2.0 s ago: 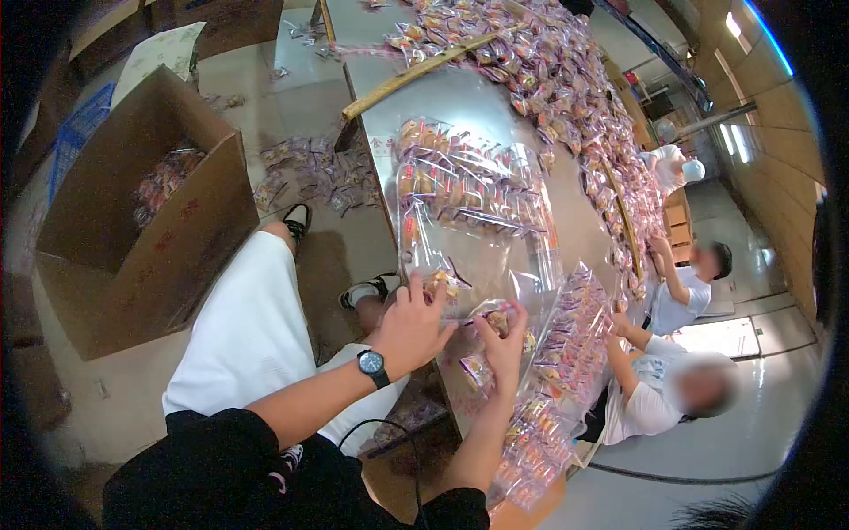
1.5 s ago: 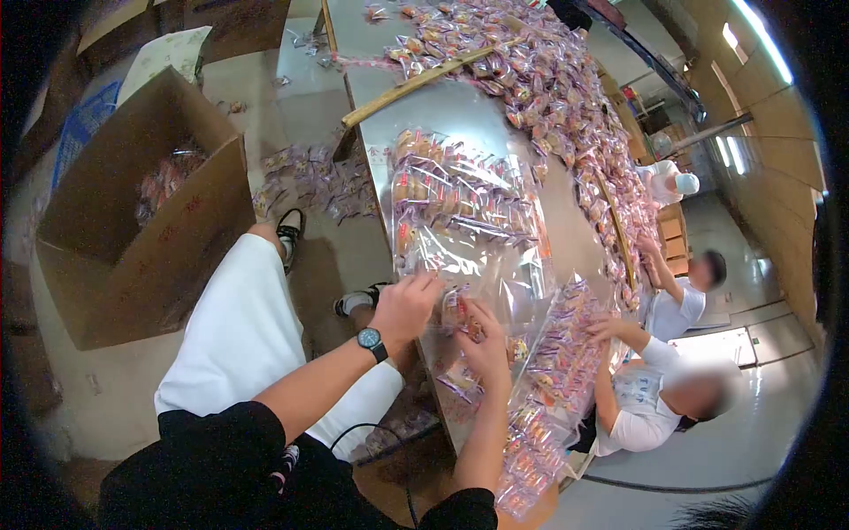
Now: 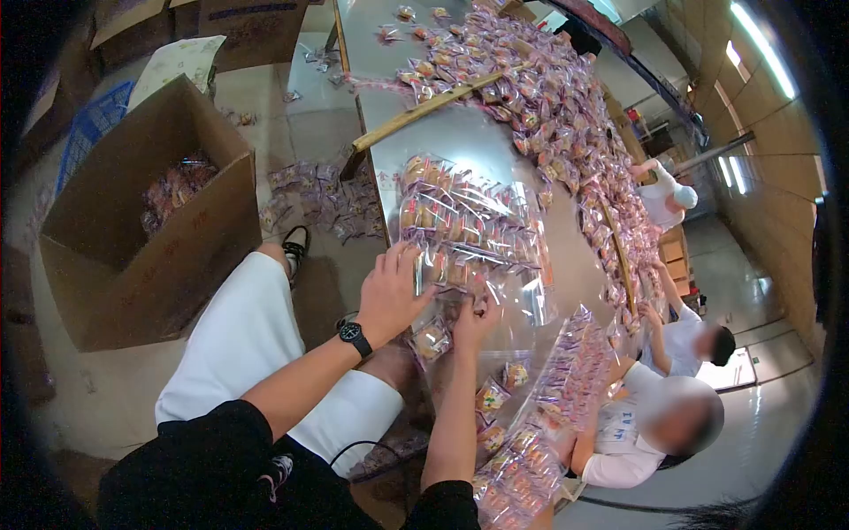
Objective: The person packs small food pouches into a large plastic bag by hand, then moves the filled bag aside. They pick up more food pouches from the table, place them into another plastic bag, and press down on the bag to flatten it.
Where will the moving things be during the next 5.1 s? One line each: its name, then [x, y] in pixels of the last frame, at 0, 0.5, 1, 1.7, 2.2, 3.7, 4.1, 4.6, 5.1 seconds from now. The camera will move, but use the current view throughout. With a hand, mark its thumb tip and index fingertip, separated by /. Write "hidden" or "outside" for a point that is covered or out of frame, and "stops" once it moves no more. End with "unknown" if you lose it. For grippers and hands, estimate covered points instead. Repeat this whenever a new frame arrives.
large clear plastic bag: [467, 258] [466, 256] [467, 258] [465, 253] [462, 250] [472, 241] stops
purple-edged snack pouch: [422, 269] [410, 253] stops
purple-edged snack pouch: [431, 341] [429, 329] [441, 326] [495, 320] [500, 294] [489, 276] stops
left hand: [427, 291]/[415, 249] [432, 357]/[436, 333] [423, 350]/[432, 335] [290, 302]/[285, 271] [316, 282]/[307, 266] [296, 278]/[284, 245] [302, 254]/[288, 247] [302, 232]/[292, 236] [290, 229]/[286, 232]
right hand: [467, 293]/[481, 283] [463, 286]/[480, 277] [423, 336]/[457, 311] [476, 315]/[507, 306] [478, 302]/[510, 300] [468, 302]/[498, 288] [408, 101]/[447, 69] [394, 75]/[425, 59] [409, 71]/[437, 63]

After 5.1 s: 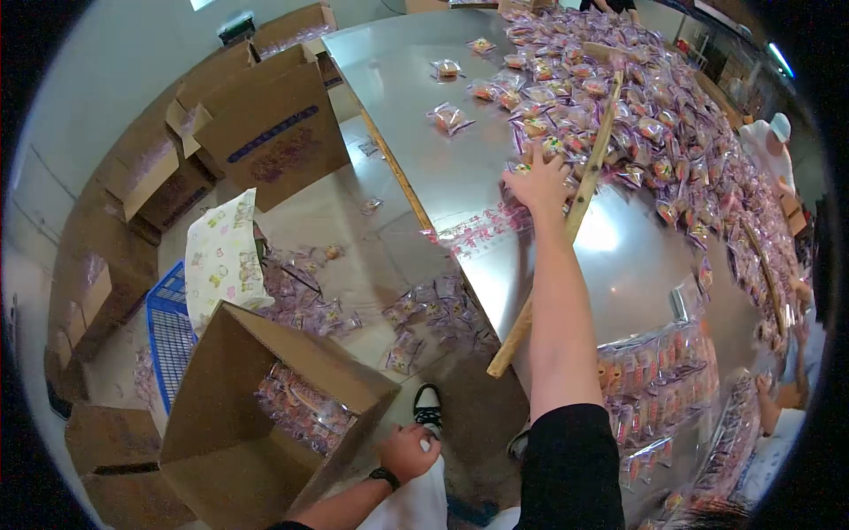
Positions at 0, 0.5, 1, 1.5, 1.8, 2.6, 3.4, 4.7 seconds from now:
large clear plastic bag: [653, 404] [653, 404] [653, 404] [653, 404] [653, 404] [624, 439] [623, 440] [618, 444]
handful of snack pouches: [539, 162] [541, 155] [539, 128] [752, 284] outside outside outside [638, 517]
left hand: [434, 442]/[430, 439] [443, 446]/[436, 443] [458, 448]/[450, 443] [459, 451]/[447, 449] [489, 500]/[483, 489] [534, 525]/[531, 520] outside outside/[580, 521]
right hand: [506, 175]/[536, 145] [515, 171]/[539, 146] [522, 139]/[546, 113] [767, 300]/[760, 256] unknown

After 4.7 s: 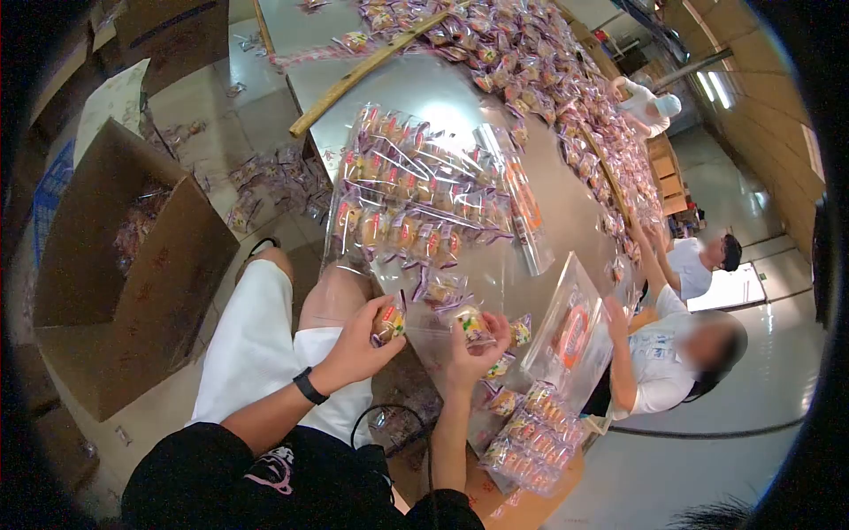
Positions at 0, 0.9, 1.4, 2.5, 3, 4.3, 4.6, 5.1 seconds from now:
handful of snack pouches: [471, 326] [453, 336] [468, 297] [445, 277] [453, 282] [469, 259] [480, 270] [487, 254]
purple-edged snack pouch: [389, 322] [399, 349] [430, 302] [429, 320] [432, 296] [433, 284] [431, 307] [294, 416]
left hand: [400, 341]/[390, 297] [403, 370]/[411, 330] [436, 322]/[435, 300] [430, 341]/[433, 304] [421, 326]/[433, 301] [416, 312]/[433, 281] [417, 336]/[438, 309] [310, 453]/[343, 399]
right hand: [458, 324]/[502, 314] [442, 343]/[464, 322] [458, 307]/[475, 291] [447, 293]/[472, 261] [439, 298]/[460, 268] [451, 279]/[474, 257] [466, 272]/[497, 255] [474, 266]/[493, 246]

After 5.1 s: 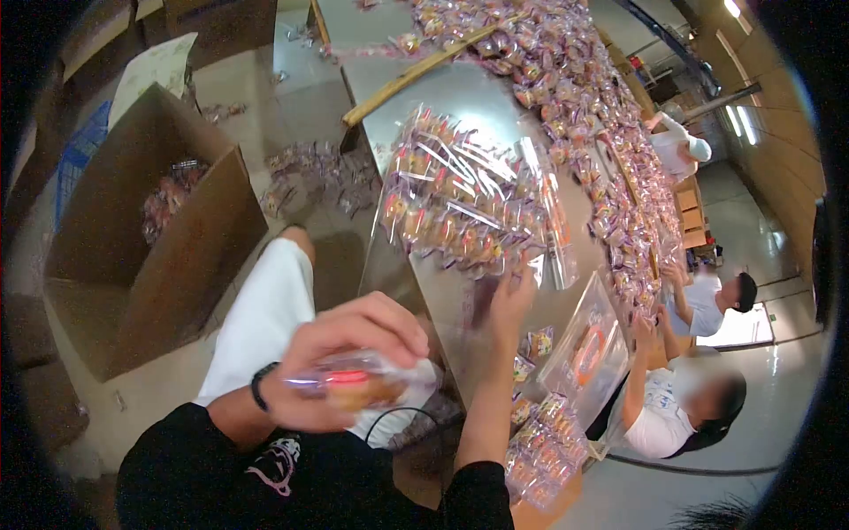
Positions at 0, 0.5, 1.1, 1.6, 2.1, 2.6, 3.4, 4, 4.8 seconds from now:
large clear plastic bag: [458, 215] [454, 232] [454, 232] [454, 232] [454, 232] [454, 232] [454, 232] [458, 222] [460, 217]
purple-edged snack pouch: [352, 384] [293, 390] [217, 391] [189, 382] [178, 382] [275, 456] [469, 325] [467, 298] [472, 281]
left hand: [361, 425]/[407, 369] [198, 500]/outside [202, 244]/[199, 243] [140, 315]/[129, 325] [123, 298]/[111, 304] [241, 334]/[235, 309] [418, 344]/[428, 299] [428, 288]/[450, 255] [448, 252]/[467, 234]
right hand: [506, 272]/[526, 255] [502, 344]/[528, 330] [462, 529]/[470, 516] outside outside [375, 499]/[418, 450] [451, 329]/[487, 317] [449, 300]/[479, 289] [455, 289]/[475, 269]

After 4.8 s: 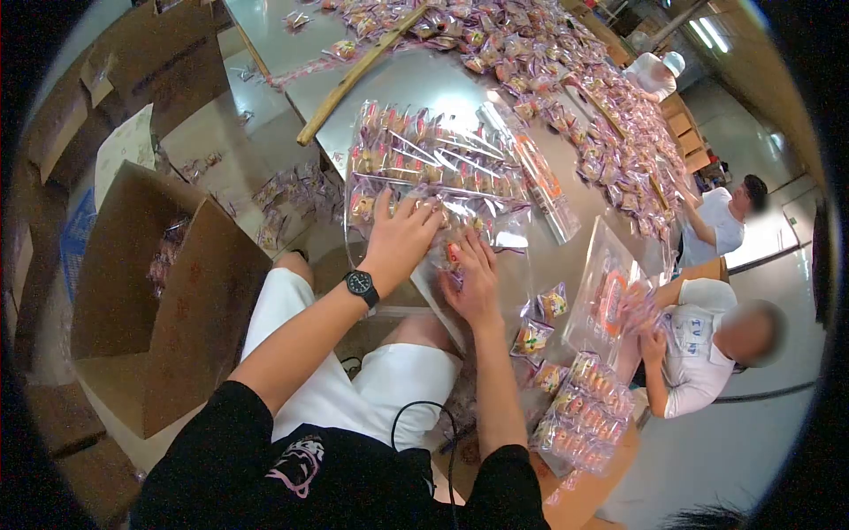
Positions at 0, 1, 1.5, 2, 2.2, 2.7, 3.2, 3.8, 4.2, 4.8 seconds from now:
purple-edged snack pouch: [458, 258] [465, 227] [466, 222] hidden hidden hidden hidden hidden hidden hidden
left hand: [425, 235]/[439, 213] [426, 229]/[436, 202] [423, 233]/[431, 210] [392, 234]/[405, 202] [393, 228]/[404, 195] [399, 223]/[399, 191] [420, 234]/[420, 199] [420, 221]/[429, 200] [418, 217]/[425, 198] [420, 248]/[417, 223]
right hand: [445, 271]/[455, 245] [440, 233]/[457, 208] [438, 239]/[464, 206] [438, 240]/[459, 216] [437, 234]/[458, 212] [459, 244]/[492, 221] [462, 235]/[483, 209] [483, 240]/[498, 211] [455, 236]/[472, 204] [434, 230]/[447, 203]

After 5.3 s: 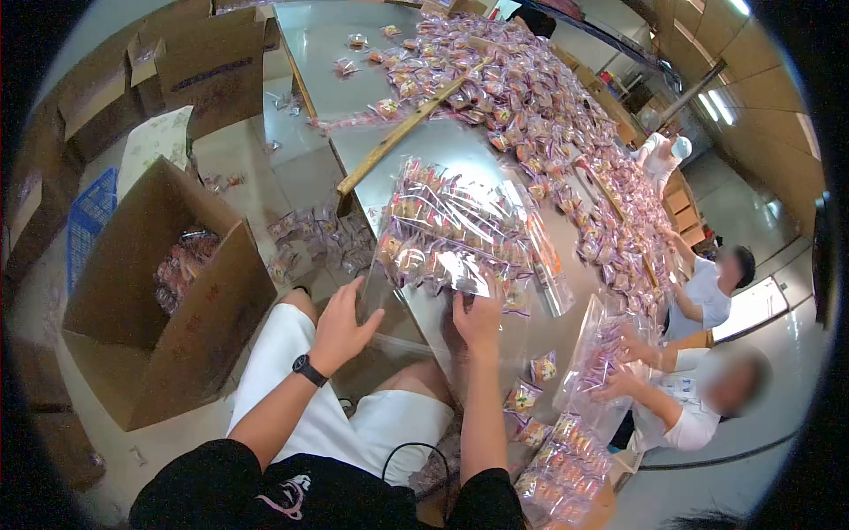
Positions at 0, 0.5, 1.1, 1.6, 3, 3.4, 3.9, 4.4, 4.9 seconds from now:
left hand: [374, 310]/[361, 280] [371, 313]/[368, 296] [371, 316]/[370, 299] [368, 315]/[366, 300] [343, 317]/[350, 320] [349, 330]/[350, 339] [357, 334]/[355, 338] [337, 323]/[338, 337] [345, 327]/[346, 340]
right hand: [460, 296]/[474, 269] [440, 304]/[447, 271] [396, 277]/[387, 251] [390, 275]/[397, 255] [444, 295]/[479, 283] [449, 297]/[474, 286] [446, 292]/[476, 279] [477, 325]/[496, 320] [506, 304]/[516, 310]

